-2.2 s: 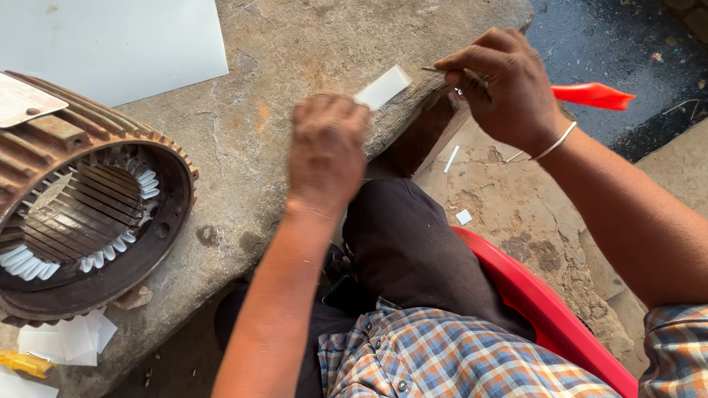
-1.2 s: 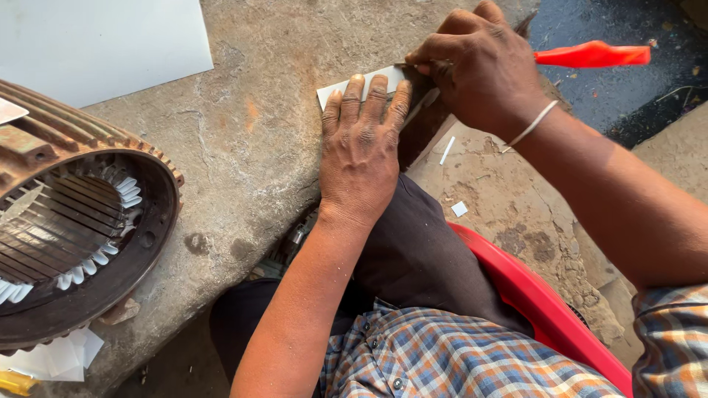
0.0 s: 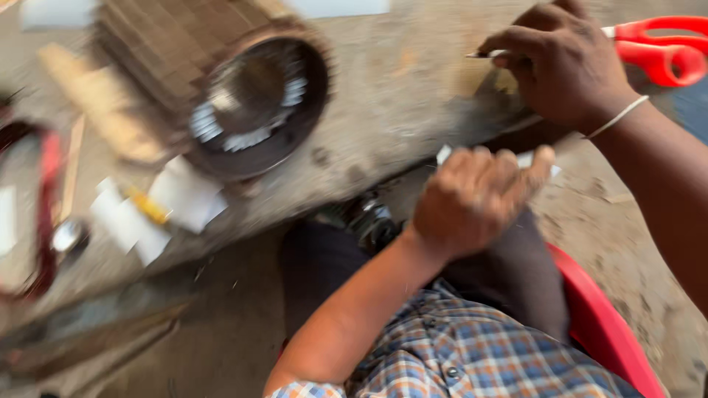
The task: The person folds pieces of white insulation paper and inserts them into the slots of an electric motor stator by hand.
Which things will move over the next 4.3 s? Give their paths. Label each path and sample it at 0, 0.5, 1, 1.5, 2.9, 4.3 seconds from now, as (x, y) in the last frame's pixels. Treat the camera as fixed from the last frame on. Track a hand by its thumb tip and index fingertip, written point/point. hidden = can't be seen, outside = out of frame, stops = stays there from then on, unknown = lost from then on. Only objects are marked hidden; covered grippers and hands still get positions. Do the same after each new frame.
red-handled scissors: (614, 38) (404, 76) stops
white insulation paper strip: (487, 161) (362, 255) (309, 269) (281, 228) hidden hidden
left hand: (514, 183)/(536, 150) (355, 253)/(350, 244) (295, 278)/(287, 251) (270, 289)/(243, 254) (286, 277)/(271, 259) (319, 260)/(312, 243)
right hand: (505, 62)/(495, 53) (367, 245)/(362, 242) (301, 298)/(288, 255) (275, 240)/(270, 217) unknown

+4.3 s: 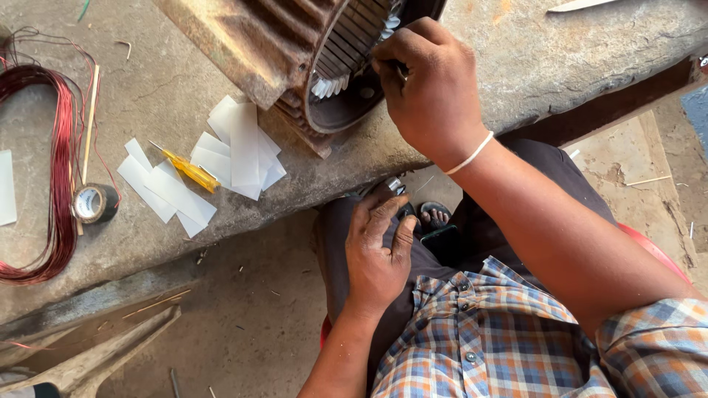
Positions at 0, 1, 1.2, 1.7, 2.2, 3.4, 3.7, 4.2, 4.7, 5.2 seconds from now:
white insulation paper strip: (180, 196) (180, 196) (180, 196) (165, 187) (180, 192) (435, 271) (434, 272) (435, 270) (421, 249) (422, 252)
white insulation paper strip: (244, 145) (244, 145) (251, 136) (267, 165) stops
left hand: (415, 218)/(406, 199) (278, 191)/(230, 166) (310, 190)/(262, 163) (286, 204)/(240, 178) (226, 234)/(204, 217) (419, 249)/(413, 236) (429, 248)/(422, 239) (428, 248)/(419, 237) (419, 240)/(414, 234) (433, 248)/(426, 243)
right hand: (383, 66)/(378, 59) (419, 128)/(425, 118) (425, 139)/(431, 126) (435, 151)/(434, 137) (438, 156)/(441, 141) (434, 249)/(427, 235) (438, 245)/(428, 232) (436, 238)/(434, 233) (434, 236)/(425, 235) (437, 239)/(430, 238)

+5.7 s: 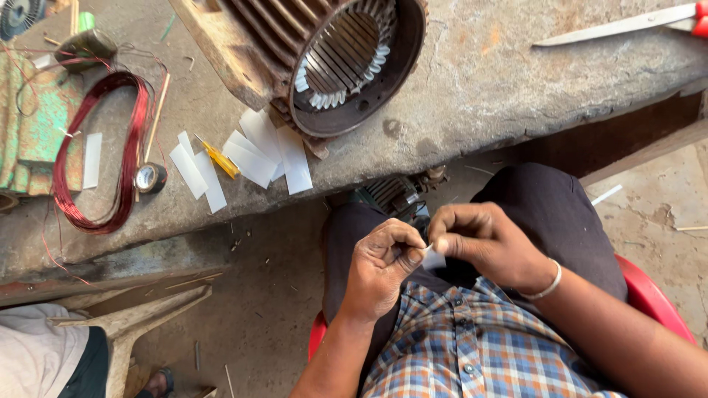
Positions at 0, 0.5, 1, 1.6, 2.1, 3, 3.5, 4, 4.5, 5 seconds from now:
red-handled scissors: (658, 19) (658, 19) (658, 19) (658, 19) (658, 19) (658, 19) (658, 19) (658, 19) (658, 19) outside
white insulation paper strip: (433, 258) (430, 259) (457, 245) (440, 276) (443, 275) (431, 243) (437, 268) (439, 271) (439, 272) (476, 124)
left hand: (426, 252)/(421, 249) (424, 251)/(418, 247) (420, 252)/(416, 241) (422, 248)/(418, 234) (423, 247)/(420, 237) (426, 245)/(421, 242) (430, 260)/(428, 253) (434, 259)/(431, 256) (438, 264)/(433, 260) (473, 145)/(490, 136)
right hand: (438, 249)/(435, 250) (439, 256)/(439, 256) (454, 218)/(452, 196) (434, 250)/(427, 239) (436, 246)/(430, 234) (436, 245)/(435, 242) (445, 251)/(438, 251) (448, 257)/(445, 257) (445, 273)/(449, 267) (572, 42)/(568, 22)

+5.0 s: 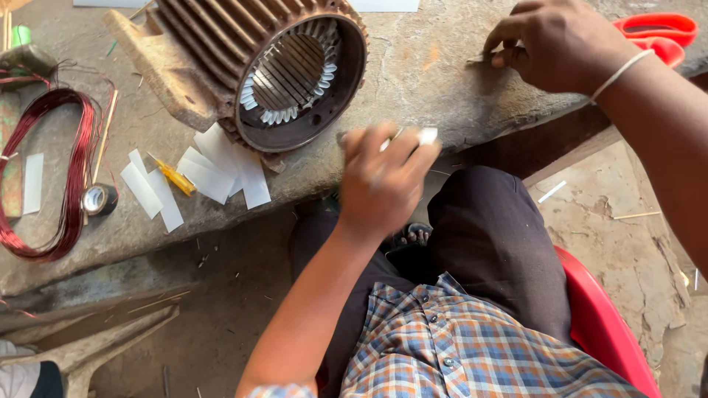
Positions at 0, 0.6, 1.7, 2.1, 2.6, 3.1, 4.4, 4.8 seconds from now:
red-handled scissors: (622, 35) outside outside outside outside outside outside outside
white insulation paper strip: (415, 137) (489, 88) (533, 77) (531, 79) (562, 85) (484, 86) (531, 77) (525, 76)
left hand: (415, 157)/(428, 148) (540, 142)/(527, 98) (537, 120)/(570, 87) (534, 124)/(551, 83) (543, 113)/(548, 107) (453, 101)/(461, 62) (533, 125)/(566, 88) (522, 121)/(556, 86)
right hand: (499, 53)/(493, 35) (645, 76)/(635, 60) (600, 81)/(589, 73) (599, 103)/(586, 98) (636, 89)/(635, 73) (649, 90)/(644, 78) (601, 82)/(591, 78) (596, 84)/(581, 78)

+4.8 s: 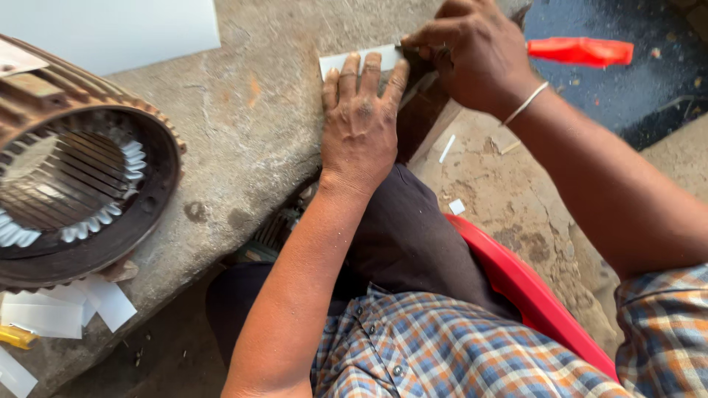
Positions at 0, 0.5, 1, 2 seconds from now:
red-handled scissors: (534, 48) (536, 40) (402, 48) hidden
white insulation paper strip: (361, 60) (360, 61) (380, 259) (235, 319)
left hand: (377, 105)/(393, 61) (377, 106)/(376, 59) (374, 215)/(375, 195) (234, 339)/(206, 309)
right hand: (428, 47)/(413, 45) (436, 68)/(416, 69) (332, 90)/(307, 86) (232, 353)/(206, 316)

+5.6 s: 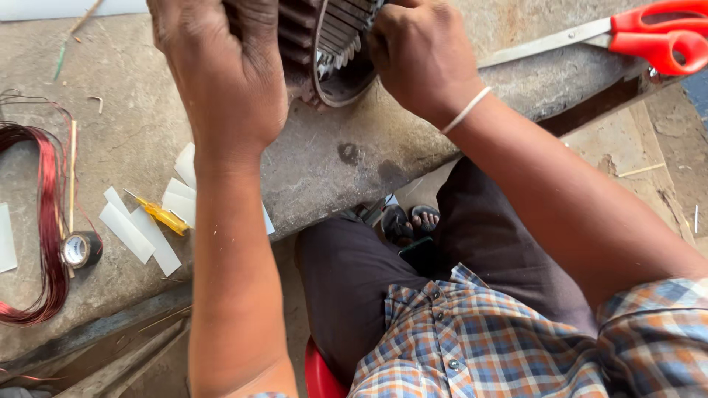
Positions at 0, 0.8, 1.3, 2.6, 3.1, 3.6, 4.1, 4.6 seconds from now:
white insulation paper strip: (267, 221) (267, 221) (267, 221) (458, 287) (455, 283) (453, 274) (447, 286) (448, 284)
rusty electric motor stator: (304, 33) (302, 27) (308, 64) stops
left hand: outside outside (226, 222)/(192, 195) (451, 258)/(444, 245) (457, 262)/(452, 254) (451, 261)/(445, 252) (441, 269)/(442, 263) (437, 263)/(440, 257)
right hand: (378, 35)/(384, 41) (376, 37)/(377, 30) (434, 110)/(436, 101) (467, 259)/(458, 253) (465, 258)/(455, 249) (464, 256)/(460, 250) (464, 260)/(451, 266) (457, 252)/(446, 259)

